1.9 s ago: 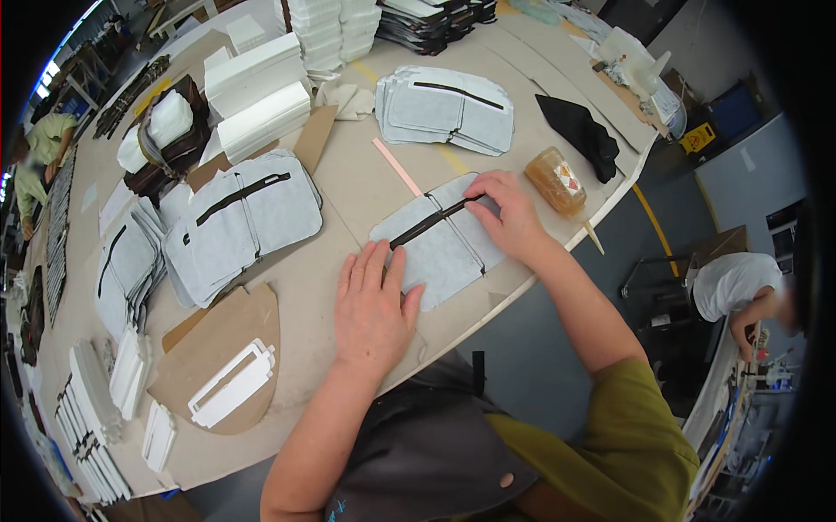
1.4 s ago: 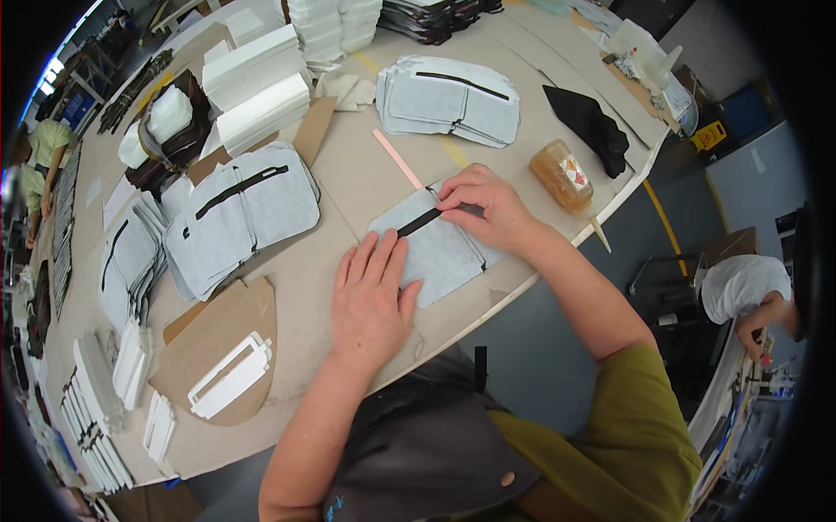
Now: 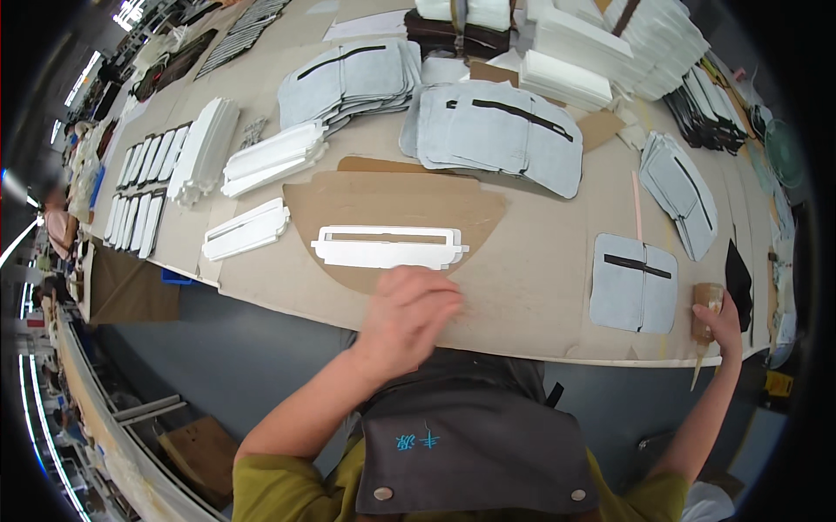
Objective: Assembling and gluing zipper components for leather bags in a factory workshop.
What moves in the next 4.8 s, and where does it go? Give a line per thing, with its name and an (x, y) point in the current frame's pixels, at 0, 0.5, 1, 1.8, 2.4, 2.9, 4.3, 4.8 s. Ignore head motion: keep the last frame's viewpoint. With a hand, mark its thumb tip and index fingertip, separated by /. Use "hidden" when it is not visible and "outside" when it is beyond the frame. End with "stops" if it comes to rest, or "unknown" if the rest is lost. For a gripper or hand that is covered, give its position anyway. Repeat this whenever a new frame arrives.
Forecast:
amber glue squeeze bottle: (707, 311) (547, 98) (238, 159) (251, 144) (253, 158) (273, 152) (222, 168) (225, 167)
left hand: (446, 308)/(453, 302) (369, 298)/(359, 266) (364, 290)/(357, 262) stops
right hand: (699, 309)/(708, 291) (620, 87)/(567, 72) (276, 166)/(300, 134) (324, 127)/(327, 116) (296, 178)/(316, 137) (309, 176)/(326, 139) (309, 201)/(328, 111) (308, 192)/(317, 134)

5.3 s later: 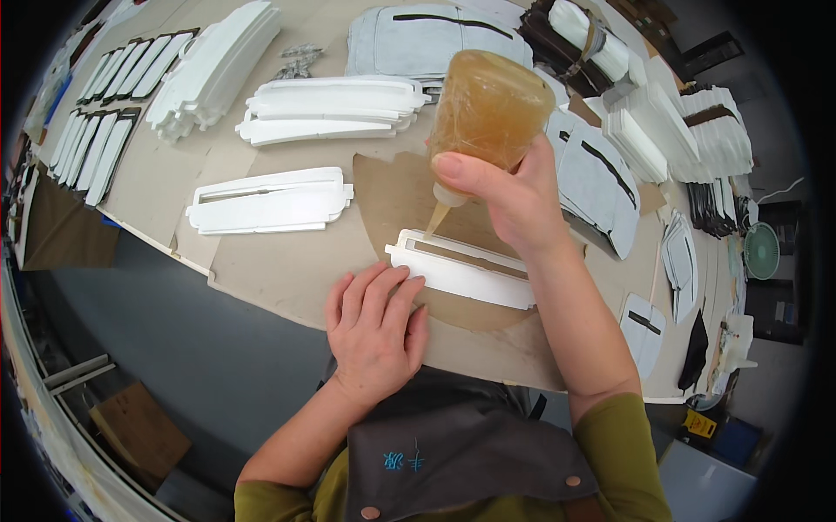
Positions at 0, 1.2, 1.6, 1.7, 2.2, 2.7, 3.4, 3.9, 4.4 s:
amber glue squeeze bottle: (486, 120) (630, 204) (668, 224) (698, 213) (465, 154) (464, 154) (533, 192) (742, 297) (675, 365)
left hand: (414, 312)/(416, 280) (398, 308)/(408, 278) (397, 304)/(403, 263) (394, 289)/(402, 249) (390, 272)/(406, 240) (385, 274)/(407, 241) (379, 276)/(402, 249) (367, 273)/(384, 247) (405, 287)/(412, 256)
right hand: (437, 167)/(452, 106) (607, 208)/(604, 183) (694, 223)/(660, 192) (728, 221)/(686, 169) (424, 203)/(448, 125) (427, 204)/(443, 131) (509, 233)/(512, 170) (755, 302)/(735, 267) (673, 363)/(693, 354)

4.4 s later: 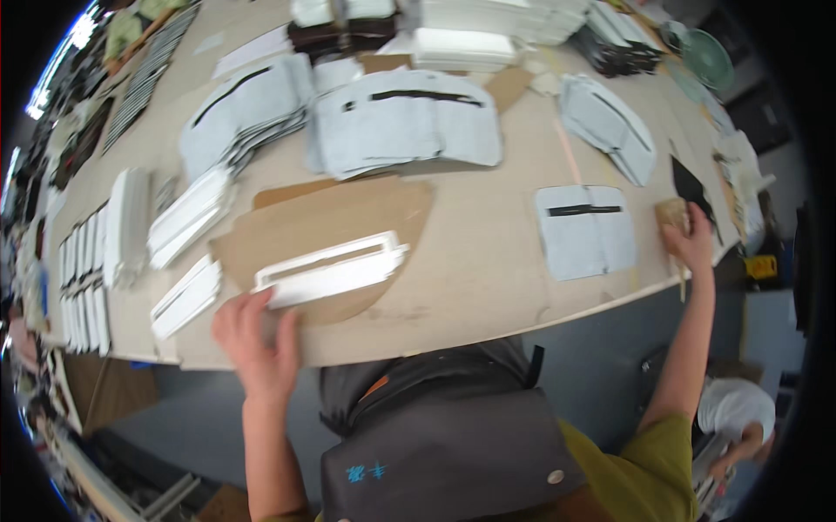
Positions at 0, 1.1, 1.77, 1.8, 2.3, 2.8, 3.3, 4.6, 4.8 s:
white slotted zipper reinforcement strip: (330, 271) (339, 262) (342, 263) (342, 263) (346, 263) (152, 291) (408, 211) (580, 206) (563, 209)
left hand: (289, 317)/(269, 293) (346, 284)/(345, 279) (345, 286)/(346, 280) (345, 285)/(346, 280) (356, 290)/(348, 279) (118, 304)/(116, 300) (378, 223)/(374, 211) (546, 198)/(533, 199) (527, 198)/(514, 196)
right hand: (668, 225)/(685, 200) (396, 301)/(392, 291) (397, 300)/(390, 287) (398, 300)/(390, 287) (388, 305)/(380, 281) (380, 299)/(372, 277) (491, 224)/(542, 154) (609, 200)/(609, 198) (595, 199)/(595, 199)

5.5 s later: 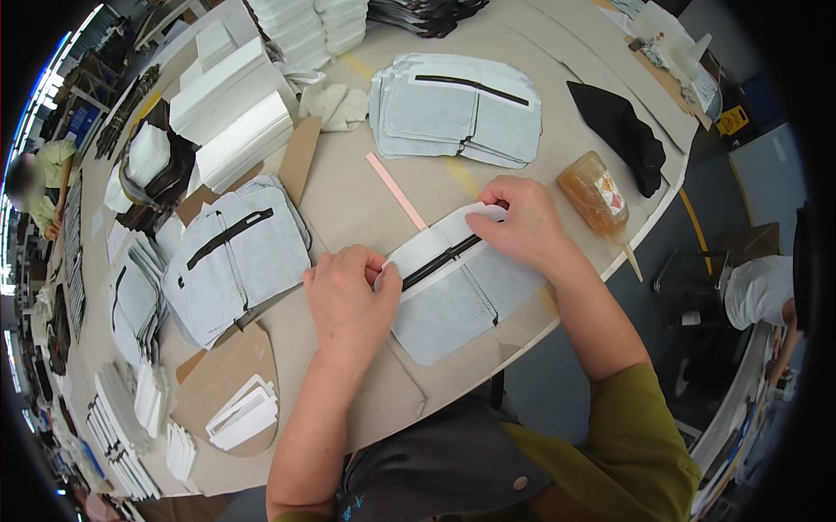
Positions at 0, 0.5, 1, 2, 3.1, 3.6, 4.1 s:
white slotted zipper reinforcement strip: (441, 253) (442, 255) (438, 252) (444, 253) (458, 239) (456, 241) (453, 244)
left hand: (386, 271)/(379, 274) (385, 270)/(380, 274) (381, 267)/(367, 268) (366, 293)/(378, 278) (441, 274)/(449, 243) (437, 272)/(446, 244) (439, 272)/(443, 246)
right hand: (476, 220)/(483, 208) (475, 218)/(485, 211) (474, 218)/(483, 211) (476, 215)/(490, 205) (476, 219)/(486, 208) (499, 204)/(503, 179) (501, 201)/(498, 192)

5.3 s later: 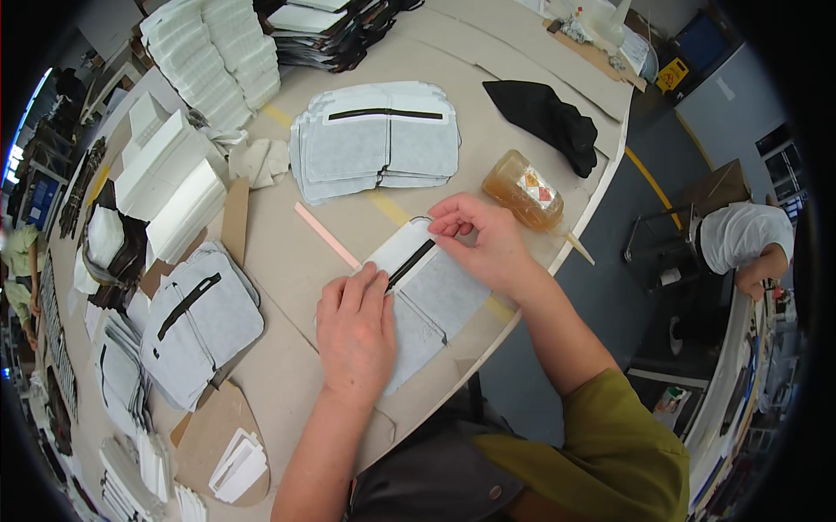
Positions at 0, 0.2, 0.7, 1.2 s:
left hand: (385, 302)/(383, 277) (383, 301)/(382, 278) (384, 306)/(382, 278) (394, 341)/(386, 304)
right hand: (441, 239)/(434, 217) (441, 237)/(430, 220) (418, 254)/(398, 238) (412, 276)/(395, 246)

